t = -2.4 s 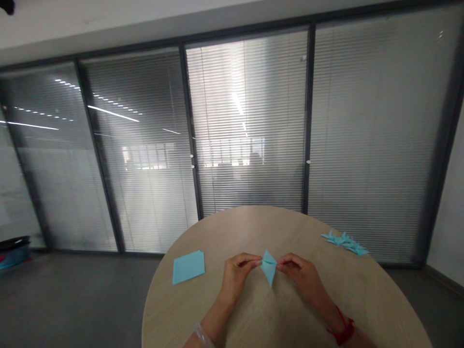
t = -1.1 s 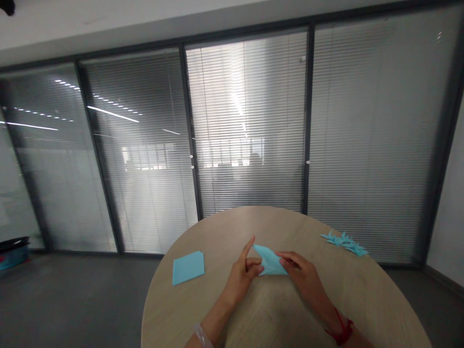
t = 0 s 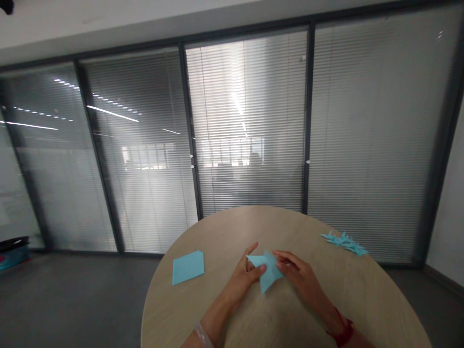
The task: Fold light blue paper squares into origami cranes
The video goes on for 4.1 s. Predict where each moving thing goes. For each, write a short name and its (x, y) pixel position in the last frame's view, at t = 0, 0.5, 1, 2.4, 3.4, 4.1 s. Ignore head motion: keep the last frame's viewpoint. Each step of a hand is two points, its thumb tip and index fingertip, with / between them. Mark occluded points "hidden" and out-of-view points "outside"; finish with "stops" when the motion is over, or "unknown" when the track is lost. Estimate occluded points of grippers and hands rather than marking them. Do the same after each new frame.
light blue folded origami paper: (268, 271) (263, 275) (265, 274) (258, 298) (268, 261) (269, 268)
left hand: (266, 266)/(258, 244) (258, 257)/(261, 252) (258, 258)/(261, 260) (265, 265)/(266, 266) (264, 265)/(262, 250) (265, 266)/(269, 261)
right hand: (279, 263)/(273, 255) (274, 269)/(268, 263) (275, 268)/(269, 264) (266, 291)/(261, 278) (276, 266)/(273, 258) (274, 267)/(271, 267)

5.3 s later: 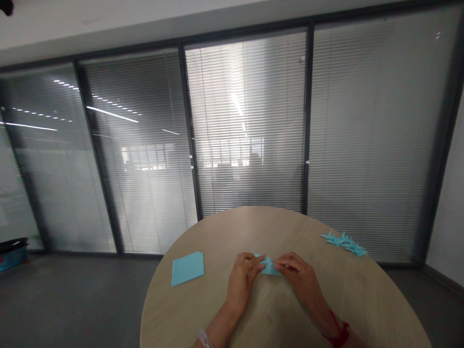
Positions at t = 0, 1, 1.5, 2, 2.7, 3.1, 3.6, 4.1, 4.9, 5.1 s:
light blue folded origami paper: (268, 267) (271, 274) (271, 274) (273, 267) (277, 277) (280, 281) (270, 271) (274, 274) (280, 282) (281, 281)
left hand: (262, 265)/(265, 257) (269, 266)/(271, 280) (273, 277)/(276, 280) (266, 271)/(269, 264) (270, 272)/(274, 270) (271, 273)/(276, 271) (264, 264)/(267, 269) (267, 269)/(268, 266) (272, 275)/(269, 275) (271, 272)/(269, 275)
right hand: (276, 264)/(274, 268) (273, 269)/(273, 268) (275, 268)/(273, 255) (277, 263)/(275, 259) (275, 273)/(274, 272) (276, 275)/(274, 274) (272, 270)/(266, 273) (274, 270)/(270, 276) (274, 275)/(271, 282) (274, 274)/(273, 282)

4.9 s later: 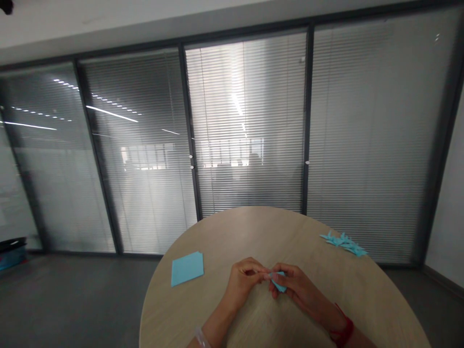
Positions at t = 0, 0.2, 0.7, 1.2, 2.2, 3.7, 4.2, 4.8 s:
light blue folded origami paper: (279, 282) (281, 281) (280, 276) (279, 276) (275, 277) (271, 269) stops
left hand: (271, 275)/(269, 275) (270, 272)/(268, 275) (267, 269)/(266, 281) (266, 270)/(266, 281) (267, 269)/(265, 280) (263, 270)/(265, 276) (268, 272)/(271, 273) (271, 270)/(270, 283)
right hand: (274, 275)/(270, 282) (273, 274)/(272, 282) (272, 271)/(273, 281) (270, 272)/(272, 283) (272, 270)/(273, 276) (275, 268)/(272, 270) (275, 269)/(273, 273) (272, 273)/(276, 281)

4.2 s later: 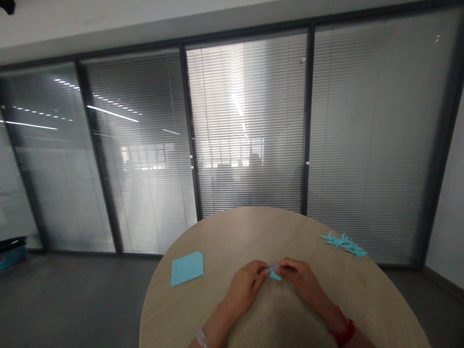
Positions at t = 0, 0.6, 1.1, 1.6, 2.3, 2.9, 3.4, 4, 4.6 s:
light blue folded origami paper: (275, 274) (274, 272) (273, 269) (269, 276) (265, 275) (271, 275) (267, 277) (265, 276) (264, 280)
left hand: (269, 272)/(271, 273) (271, 270)/(270, 284) (269, 269)/(269, 281) (271, 280)/(273, 277) (271, 277)/(272, 276) (273, 271)/(273, 279) (267, 264)/(268, 277) (265, 262)/(267, 273) (271, 271)/(266, 272)
right hand: (275, 270)/(273, 273) (272, 274)/(276, 282) (273, 274)/(275, 279) (269, 280)/(270, 285) (270, 278)/(271, 283) (265, 280)/(266, 294) (264, 290)/(266, 300) (264, 287)/(269, 301) (263, 291)/(268, 306)

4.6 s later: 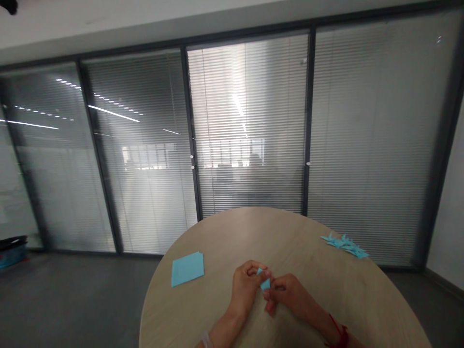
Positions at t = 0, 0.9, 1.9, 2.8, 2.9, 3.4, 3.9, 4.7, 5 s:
light blue folded origami paper: (265, 281) (264, 271) (266, 270) (262, 269) (262, 269) (263, 275) (271, 283) (267, 274) (268, 273)
left hand: (272, 272)/(268, 273) (265, 265)/(265, 261) (266, 266)/(270, 272) (261, 263)/(261, 257) (262, 263)/(261, 258) (263, 263)/(266, 262) (276, 280)/(276, 278) (270, 270)/(271, 280) (269, 270)/(270, 279)
right hand: (264, 292)/(269, 307) (264, 286)/(267, 299) (266, 284)/(267, 297) (268, 284)/(263, 277) (268, 284)/(263, 278) (267, 280)/(265, 283) (277, 264)/(275, 273) (270, 273)/(273, 282) (271, 271)/(274, 279)

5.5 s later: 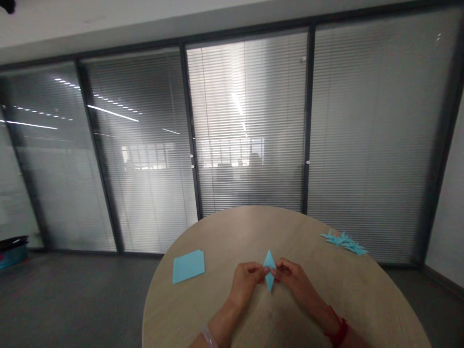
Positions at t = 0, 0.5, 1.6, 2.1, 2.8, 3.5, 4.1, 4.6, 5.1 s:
light blue folded origami paper: (270, 270) (270, 272) (272, 271) (274, 267) (266, 268) (266, 272) (268, 280) (270, 275) (275, 278)
left hand: (270, 268)/(269, 279) (269, 266)/(271, 278) (272, 267)/(269, 277) (266, 265)/(265, 264) (267, 262)/(267, 268) (267, 267)/(267, 272) (270, 274)/(271, 276) (272, 269)/(272, 271) (278, 276)/(276, 275)
right hand: (271, 269)/(274, 277) (272, 269)/(275, 276) (274, 271)/(277, 277) (277, 267)/(279, 273) (271, 288)/(264, 276) (269, 282)/(265, 286) (268, 289)/(267, 287) (274, 270)/(273, 275) (277, 265)/(276, 268)

